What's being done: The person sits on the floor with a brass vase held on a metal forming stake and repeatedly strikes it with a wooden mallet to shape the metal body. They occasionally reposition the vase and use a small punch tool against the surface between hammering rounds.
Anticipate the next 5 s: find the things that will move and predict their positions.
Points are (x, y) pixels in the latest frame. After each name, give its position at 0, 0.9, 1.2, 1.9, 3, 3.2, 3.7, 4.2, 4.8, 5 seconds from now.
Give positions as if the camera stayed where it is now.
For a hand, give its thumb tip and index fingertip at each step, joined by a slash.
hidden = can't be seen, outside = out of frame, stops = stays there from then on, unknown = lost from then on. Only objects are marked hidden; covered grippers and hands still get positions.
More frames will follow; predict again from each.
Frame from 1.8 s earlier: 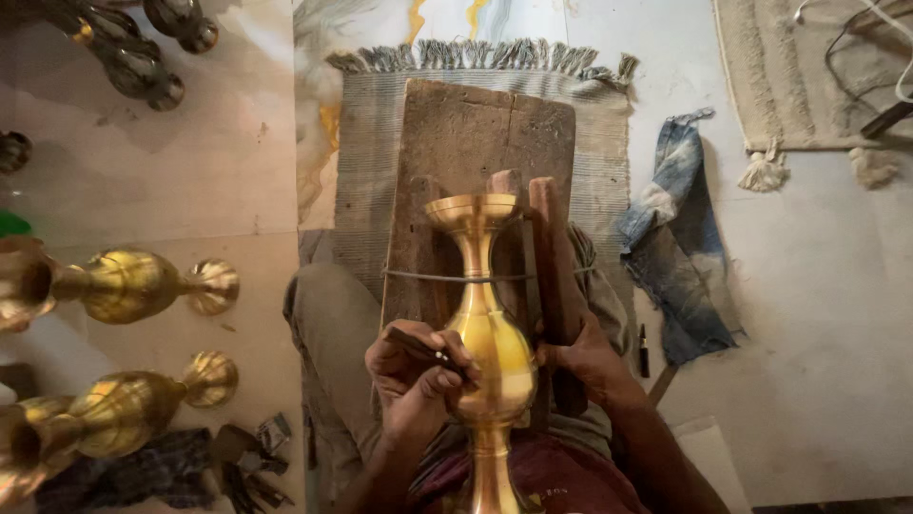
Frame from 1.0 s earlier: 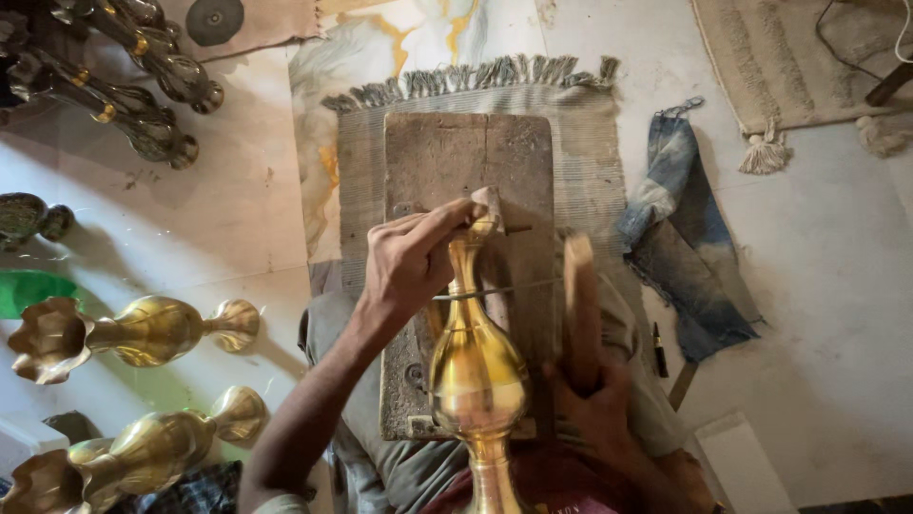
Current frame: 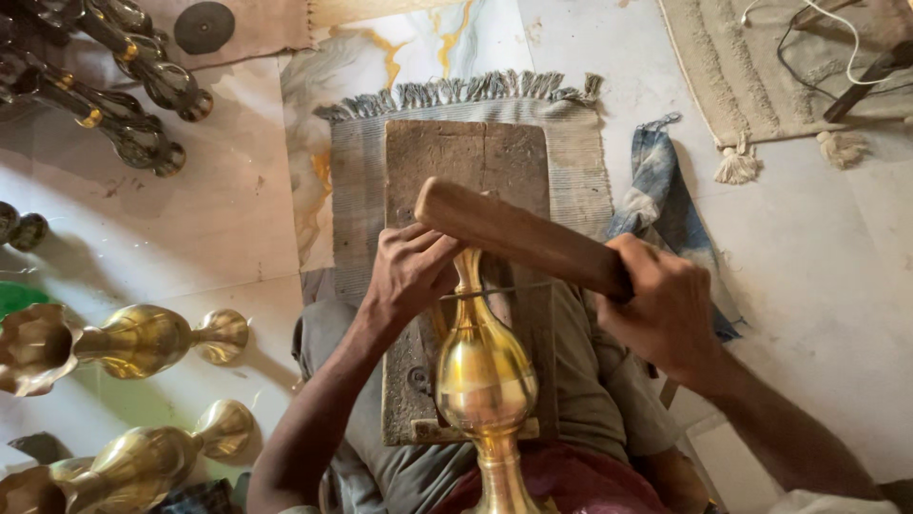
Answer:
brass vase: (486, 377) (494, 374) (499, 370) (504, 369) (514, 364) (513, 362) (519, 366) (524, 366) (522, 365) (512, 369)
wooden mallet stick: (525, 240) (557, 218) (523, 224) (520, 212) (487, 234) (490, 230) (498, 218) (467, 233) (583, 265) (582, 291)
small metal punch: hidden hidden hidden hidden hidden hidden hidden hidden (426, 325) (433, 344)
left hand: (443, 259)/(466, 233) (459, 234)/(474, 223) (445, 234)/(464, 231) (438, 218)/(444, 214) (448, 247)/(454, 240) (449, 244)/(445, 241) (448, 240)/(454, 224) (460, 245)/(456, 234) (447, 326)/(429, 316) (455, 356)/(437, 336)
right hand: (604, 286)/(611, 261) (615, 273)/(622, 257) (618, 257)/(622, 235) (613, 262)/(613, 236) (622, 251)/(622, 223) (630, 254)/(632, 229) (623, 235)/(620, 207) (600, 222)/(612, 204) (561, 376)/(581, 349) (563, 376)/(574, 345)

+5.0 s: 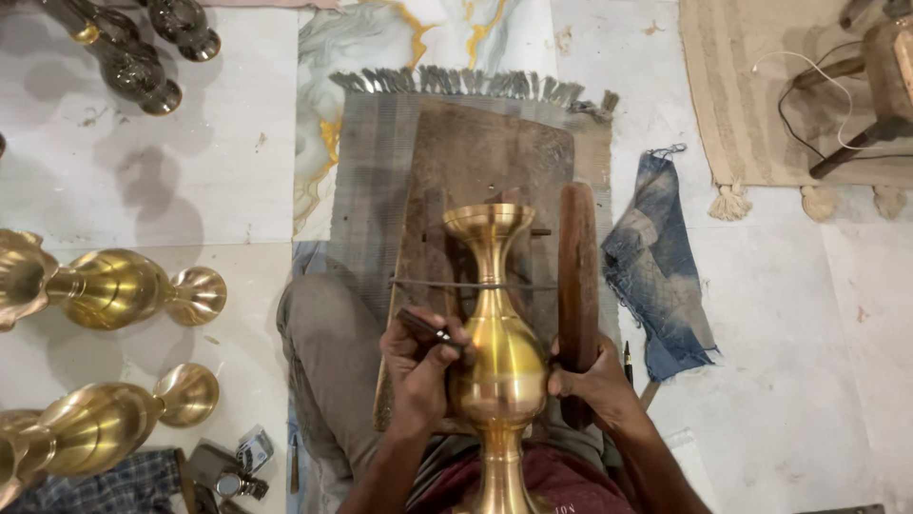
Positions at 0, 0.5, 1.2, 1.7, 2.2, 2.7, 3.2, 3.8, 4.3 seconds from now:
brass vase: (498, 367) (462, 373) (438, 379) (436, 380) (439, 379) (445, 378) (449, 378) (456, 375) (466, 374)
wooden mallet stick: (576, 300) (603, 325) (555, 297) (596, 286) (537, 263) (558, 273) (576, 252) (566, 237) (550, 229)
small metal punch: (432, 331) (449, 243) (521, 232) (514, 235) hidden hidden hidden (465, 206) hidden
left hand: (454, 345)/(437, 324) (463, 259)/(463, 243) (499, 221)/(518, 216) (472, 226)/(512, 221) (475, 230)/(500, 228) (480, 216)/(508, 208) (462, 225)/(495, 220) (459, 210)/(469, 199) (465, 214)/(501, 199)
right hand: (548, 379)/(559, 351) (527, 381)/(545, 374) (544, 356)/(564, 343) (576, 325)/(589, 316) (567, 324)/(581, 314) (555, 336)/(568, 328) (591, 307)/(607, 298) (594, 305)/(610, 286) (610, 289)/(617, 269)

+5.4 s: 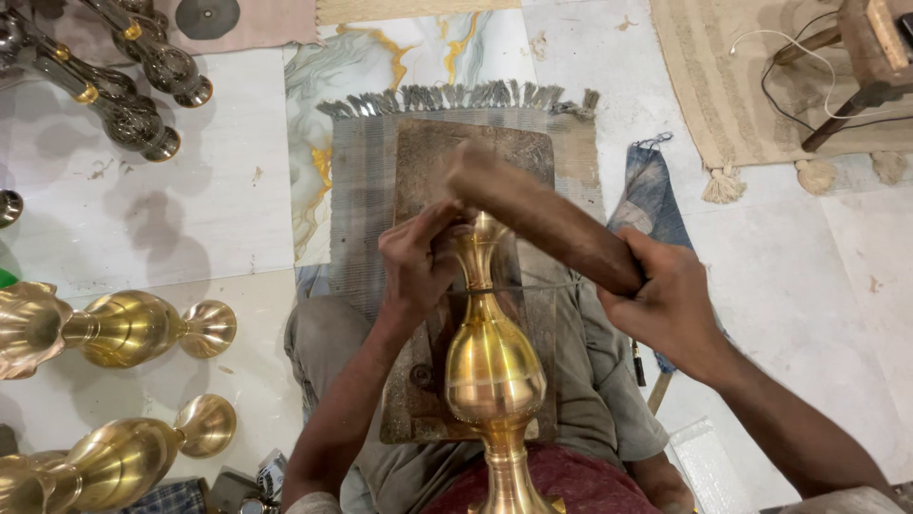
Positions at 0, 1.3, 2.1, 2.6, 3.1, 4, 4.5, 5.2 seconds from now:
brass vase: (495, 373) (519, 365) (525, 370) (525, 371) (519, 379) (429, 314) (438, 419) (461, 205)
wooden mallet stick: (548, 220) (522, 225) (503, 199) (506, 249) (641, 349) (581, 185) (614, 296) (581, 286)
left hand: (457, 223)/(462, 210) (454, 226)/(466, 217) (458, 253)/(472, 230) (443, 232)/(437, 224) (403, 458)/(393, 446) (447, 369)/(433, 359) outside (497, 90)/(510, 101)
right hand: (604, 289)/(603, 259) (614, 272)/(605, 237) (604, 244)/(606, 224) (619, 265)/(621, 243) (604, 377)/(612, 371) (534, 263)/(543, 248) (543, 351)/(559, 334) (542, 347)/(544, 331)

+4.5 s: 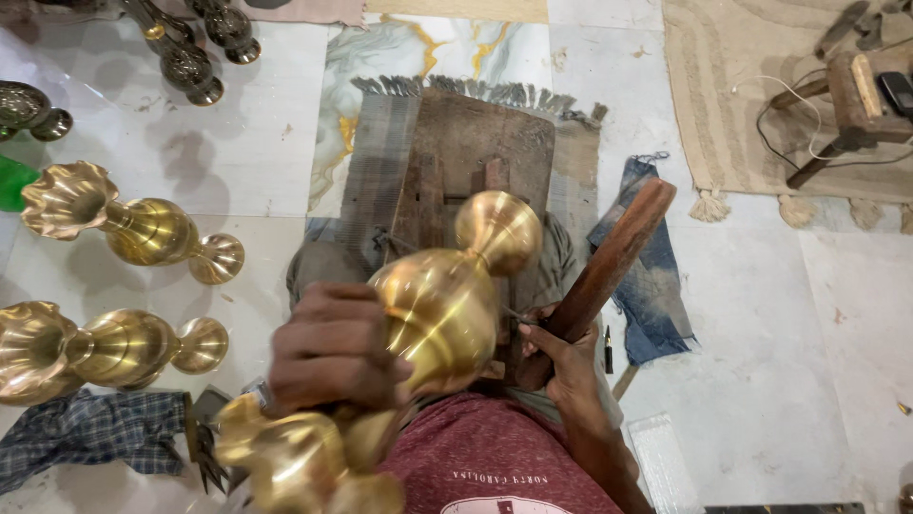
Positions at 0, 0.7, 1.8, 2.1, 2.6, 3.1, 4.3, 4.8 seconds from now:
brass vase: (421, 328) (471, 178) (492, 207) (492, 207) (492, 207) (491, 218) stops
wooden mallet stick: (596, 283) (568, 271) (555, 373) (556, 283) (547, 266) (651, 334) (656, 490) (642, 490)
small metal punch: hidden hidden (413, 364) (414, 378) (380, 379) (482, 313) (440, 326) (466, 307)
left hand: (354, 406)/(363, 388) (516, 70)/(526, 86) (433, 335)/(432, 329) (426, 346)/(429, 341) (396, 358)/(402, 363) (481, 327)/(490, 296) (455, 343)/(448, 304) (482, 323)/(476, 288)
right hand: (524, 325)/(542, 312) (524, 322)/(528, 308) (529, 397)/(541, 377) (509, 340)/(519, 331) (496, 323)/(506, 317) (544, 372)/(563, 361) outside outside/(605, 493)

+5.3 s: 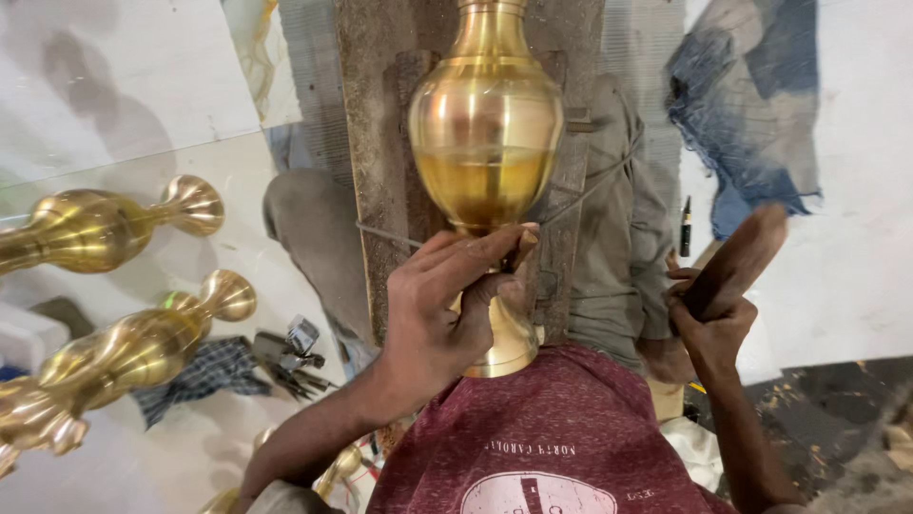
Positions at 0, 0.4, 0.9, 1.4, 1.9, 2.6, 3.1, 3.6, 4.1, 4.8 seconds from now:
brass vase: (486, 157) (477, 167) (471, 169) (466, 175) (464, 175) (478, 174) (490, 163) (494, 168) (502, 166) (507, 163)
wooden mallet stick: (733, 264) (622, 270) (627, 261) (624, 222) (648, 236) (645, 260) (664, 214) (628, 277) (706, 228) (677, 157)
small metal punch: (516, 253) (500, 275) (510, 286) (503, 275) (497, 280) (502, 290) (521, 284) (509, 289) (535, 285) (534, 268)
left hand: (499, 279)/(520, 226) (475, 318)/(493, 253) (465, 349)/(499, 259) (451, 353)/(485, 258) (453, 363)/(478, 263) (457, 325)/(497, 267) (481, 326)/(516, 258) (476, 321)/(508, 253) (487, 312)/(530, 255) (498, 293)/(520, 237)
right hand: (667, 293)/(676, 278) (615, 304)/(627, 262) (659, 316)/(669, 252) (672, 305)/(651, 241) (682, 327)/(683, 257) (684, 316)/(684, 240) (692, 304)/(677, 232) (702, 317)/(671, 242) (729, 298)/(734, 216) (719, 277)/(693, 196)

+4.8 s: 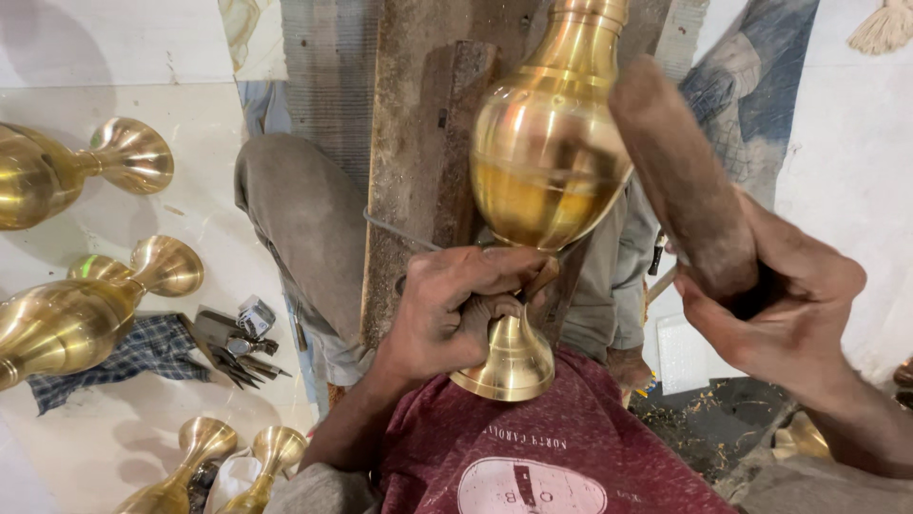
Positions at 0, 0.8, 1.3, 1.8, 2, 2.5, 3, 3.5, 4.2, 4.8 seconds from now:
brass vase: (549, 174) (536, 149) (505, 148) (459, 162) (460, 163) (460, 161) (467, 162) (480, 162) (498, 155) (523, 154)
wooden mallet stick: (688, 188) (466, 413) (582, 339) (575, 272) (617, 270) (595, 267) (593, 271) (618, 274) (619, 246) (676, 245)
small metal punch: (539, 278) (429, 248) (513, 248) (500, 271) (502, 277) (502, 270) (496, 272) (501, 288) (508, 265) (516, 272)
left hand: (495, 298)/(532, 247) (441, 266)/(429, 228) (483, 278)/(512, 227) (446, 316)/(499, 252) (447, 331)/(501, 262) (447, 336)/(498, 259) (447, 331)/(494, 256) (436, 304)/(507, 270) (474, 308)/(505, 260) (449, 283)/(521, 236)
right hand: (701, 306)/(703, 231) (521, 354)/(526, 341) (539, 329)/(557, 300) (592, 327)/(608, 266) (620, 339)/(641, 269) (602, 330)/(622, 265) (629, 335)/(611, 264) (621, 335)/(653, 272) (633, 318)/(634, 250) (671, 309)/(711, 241)

